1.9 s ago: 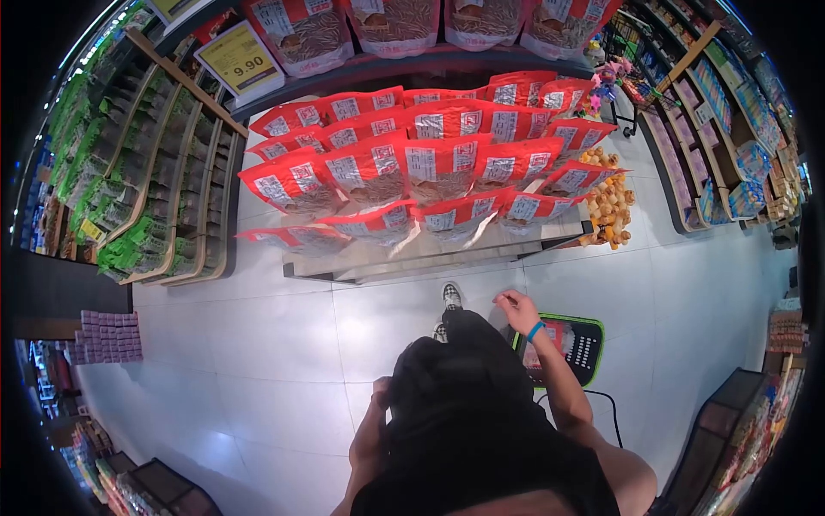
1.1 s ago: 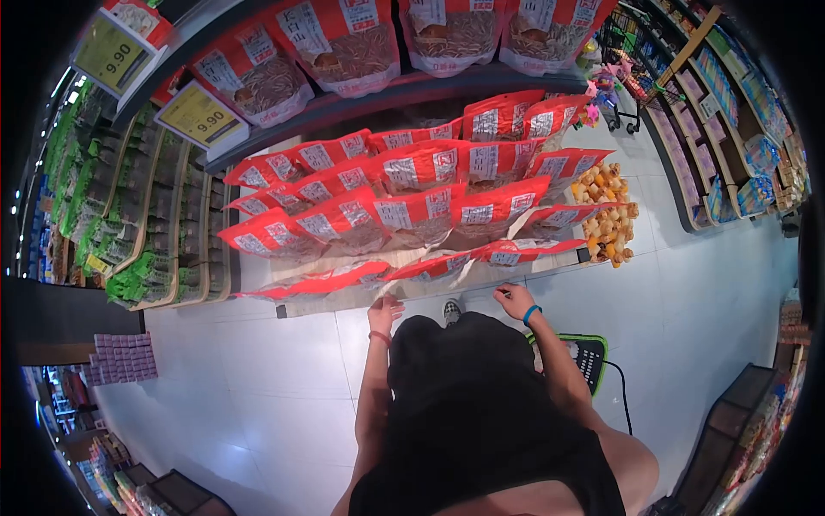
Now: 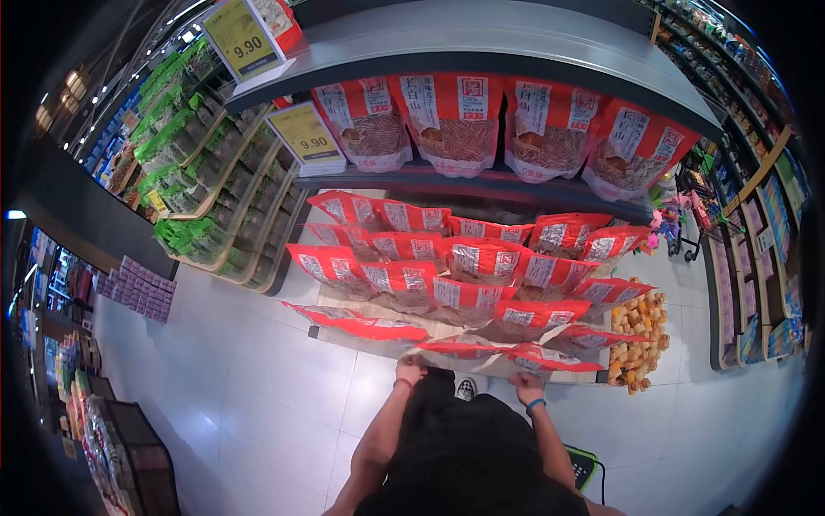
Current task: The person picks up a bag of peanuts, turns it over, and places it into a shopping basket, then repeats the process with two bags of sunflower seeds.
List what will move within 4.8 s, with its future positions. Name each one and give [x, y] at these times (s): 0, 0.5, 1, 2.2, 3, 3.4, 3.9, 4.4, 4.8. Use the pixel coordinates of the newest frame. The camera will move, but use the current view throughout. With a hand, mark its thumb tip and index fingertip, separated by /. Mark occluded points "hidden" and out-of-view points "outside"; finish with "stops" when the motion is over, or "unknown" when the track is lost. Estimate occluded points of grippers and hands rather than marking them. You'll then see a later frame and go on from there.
left hand: [417, 354]/[418, 357] [418, 354]/[419, 356] [418, 352]/[419, 357] [418, 351]/[420, 357] [417, 356]/[421, 361] [437, 369]/[435, 375] [476, 369]/[471, 372] [489, 374]/[485, 375] [488, 371]/[482, 372]
right hand: [514, 377]/[513, 380] [513, 375]/[512, 379] [512, 376]/[513, 379] [543, 374]/[567, 364] [535, 375]/[562, 356] [534, 374]/[558, 357] [532, 370]/[559, 358] [535, 372]/[565, 359] [538, 372]/[560, 352]

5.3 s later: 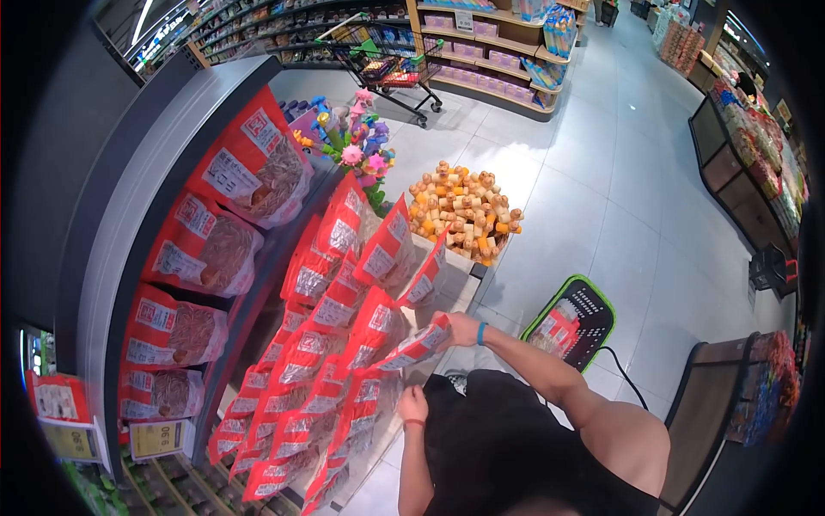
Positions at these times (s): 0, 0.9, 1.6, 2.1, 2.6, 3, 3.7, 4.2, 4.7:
red bag of sunflower seeds: [416, 347] [410, 357] [387, 380] [382, 394] [402, 391] [401, 410] [428, 388] [387, 414] outside
left hand: [417, 386]/[417, 389] [402, 406]/[403, 387] [420, 425]/[394, 405] [419, 431]/[400, 416] [449, 450]/[407, 430] [440, 449]/[409, 430] [467, 431]/[433, 418] [461, 455]/[442, 435] outside/[352, 507]
right hand: [437, 353]/[431, 327] [457, 375]/[442, 346] [440, 395]/[421, 353] [432, 404]/[413, 371] [417, 374]/[404, 383] [427, 388]/[409, 392] [421, 381]/[401, 400] [397, 443]/[410, 432] outside/[365, 511]

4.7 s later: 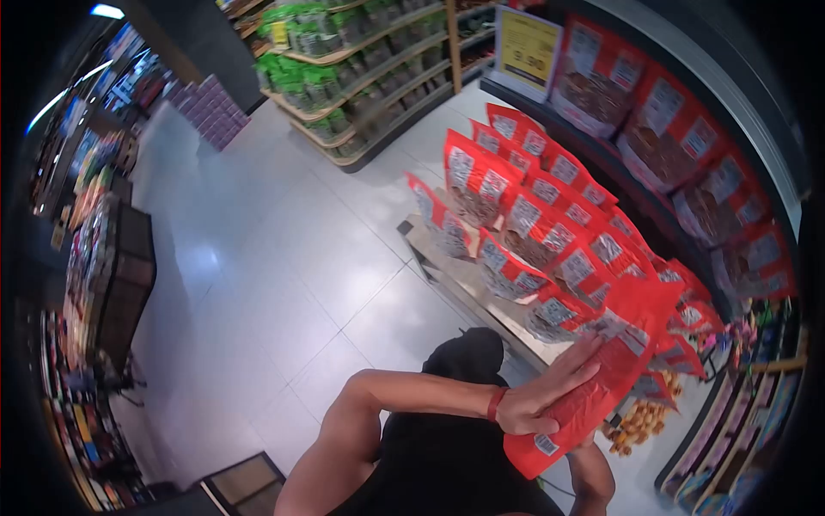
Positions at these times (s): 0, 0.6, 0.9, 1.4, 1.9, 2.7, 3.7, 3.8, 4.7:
red bag of sunflower seeds: [599, 374] [440, 355] [404, 385] [385, 359] [370, 377] [390, 371] [366, 384] [359, 384] [399, 445]
left hand: [556, 427]/[597, 358] [426, 332]/[467, 315] [396, 340]/[434, 337] [346, 353]/[382, 319] [352, 355]/[380, 324] [356, 392]/[335, 351] [340, 406]/[349, 385] [336, 407]/[345, 386] [372, 491]/[374, 457]
right hand: [568, 448]/[598, 376] [426, 432]/[405, 403] [418, 423]/[386, 421] [400, 414]/[397, 362] [372, 410]/[398, 338] [399, 390]/[398, 370] [403, 391]/[399, 377] [387, 406]/[388, 387] [427, 476]/[421, 455]

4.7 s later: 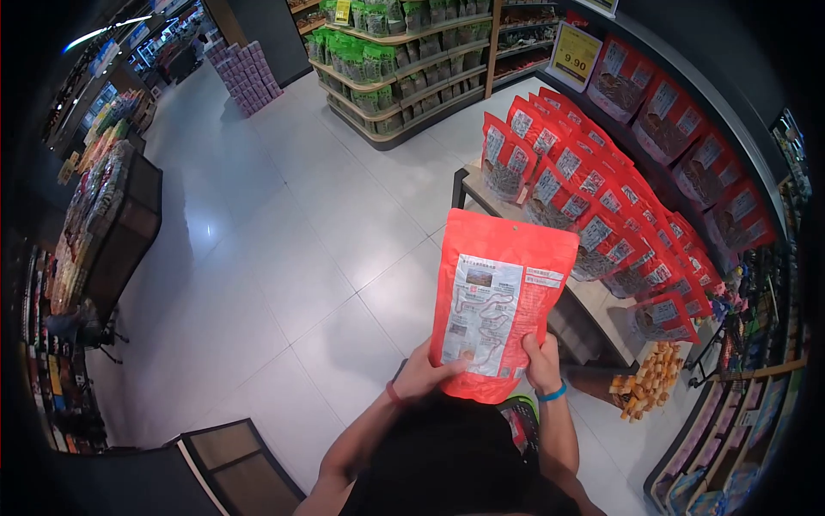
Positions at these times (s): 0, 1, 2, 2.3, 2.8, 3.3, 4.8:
red bag of sunflower seeds: [498, 307] [515, 365] [569, 402] [581, 439] [535, 465] [504, 454] [512, 439]
left hand: [465, 367]/[462, 333] [472, 427]/[476, 388] [510, 434]/[525, 410] [540, 436]/[548, 426] [535, 412]/[531, 410] [512, 417]/[510, 412] [453, 433]/[453, 435]
right hand: [526, 338]/[511, 326] [539, 395]/[526, 378] [528, 446]/[536, 431] [541, 463]/[543, 454] [519, 468]/[510, 460] [502, 457]/[492, 448] [505, 430]/[500, 429]

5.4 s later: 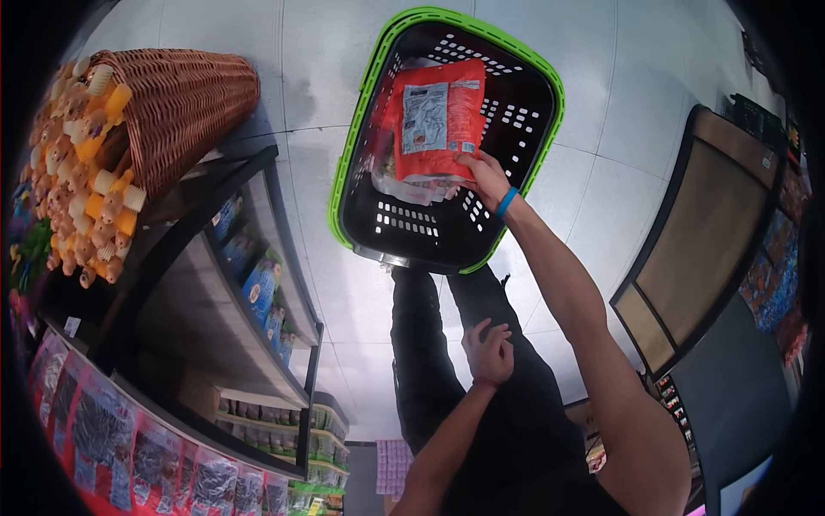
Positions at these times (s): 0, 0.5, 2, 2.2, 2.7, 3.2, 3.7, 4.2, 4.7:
red bag of sunflower seeds: [436, 124] [424, 122] [450, 127] [447, 123] [438, 125] [381, 97] stops
black shopping basket with green rim: [446, 142] [446, 142] [446, 142] [446, 142] [446, 142] [425, 154] [419, 172] [398, 155] [365, 130]
left hand: [504, 342]/[507, 335] [500, 343]/[505, 334] [494, 342]/[499, 332] [492, 341]/[497, 331] [489, 346]/[493, 337] [479, 356]/[481, 349] [483, 372]/[486, 366] [480, 372]/[482, 364] [478, 365]/[479, 358]
right hand: [457, 155]/[455, 150] [418, 153]/[431, 154] [439, 114]/[434, 95] [425, 146]/[424, 107] [414, 135]/[434, 114] [342, 161]/[374, 140] [326, 196]/[351, 162] [304, 192]/[326, 160] [282, 191]/[301, 150]

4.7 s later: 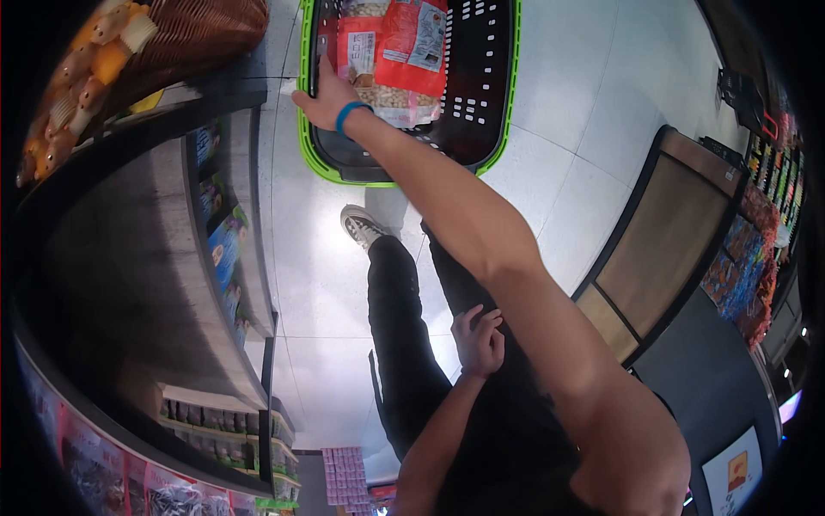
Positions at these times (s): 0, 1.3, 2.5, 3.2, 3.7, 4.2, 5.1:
black shopping basket with green rim: [409, 54] [397, 41] stops
left hand: [492, 330]/[494, 321] [498, 345]/[496, 331] [356, 437]/[363, 427] [233, 507]/[242, 498] [163, 489]/[165, 487] [153, 466]/[155, 465] [116, 492]/[115, 474]
right hand: [298, 97]/[329, 63] [450, 288]/[447, 271] [346, 442]/[345, 429] [155, 458]/[155, 444] [68, 433]/[61, 413] [69, 426]/[61, 400] unknown

